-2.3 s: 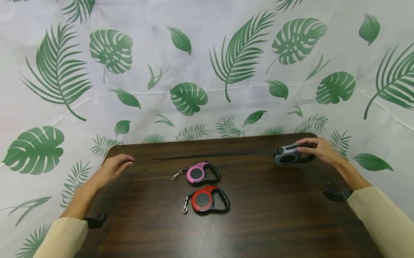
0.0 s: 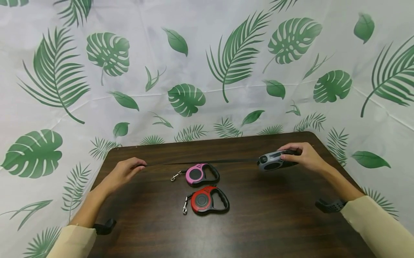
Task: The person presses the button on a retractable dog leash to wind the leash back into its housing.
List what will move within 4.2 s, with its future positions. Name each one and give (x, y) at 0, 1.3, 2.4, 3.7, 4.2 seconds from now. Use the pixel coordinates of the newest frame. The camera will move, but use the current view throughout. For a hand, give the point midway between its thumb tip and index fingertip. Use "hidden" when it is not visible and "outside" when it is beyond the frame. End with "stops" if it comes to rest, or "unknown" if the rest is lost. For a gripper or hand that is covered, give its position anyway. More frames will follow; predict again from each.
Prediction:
gray retractable dog leash: (277, 161) (269, 160) (262, 162) (253, 165) (250, 166)
left hand: (148, 167) (153, 168) (159, 169) (173, 171) (176, 172)
right hand: (282, 154) (274, 154) (267, 156) (259, 159) (255, 160)

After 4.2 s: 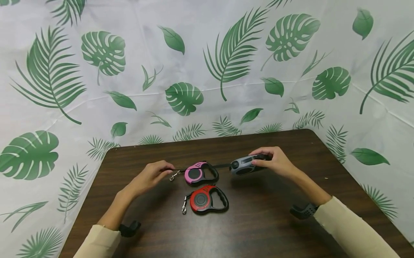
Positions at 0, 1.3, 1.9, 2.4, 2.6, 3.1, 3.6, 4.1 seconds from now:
gray retractable dog leash: (248, 165) (241, 167) (238, 168) (236, 168) (235, 168) (232, 170) (229, 170) (227, 172)
left hand: (174, 172) (186, 173) (192, 173) (196, 173) (197, 173) (202, 174) (205, 173) (208, 173)
right hand: (254, 159) (246, 161) (243, 162) (241, 162) (239, 163) (236, 164) (234, 165) (232, 165)

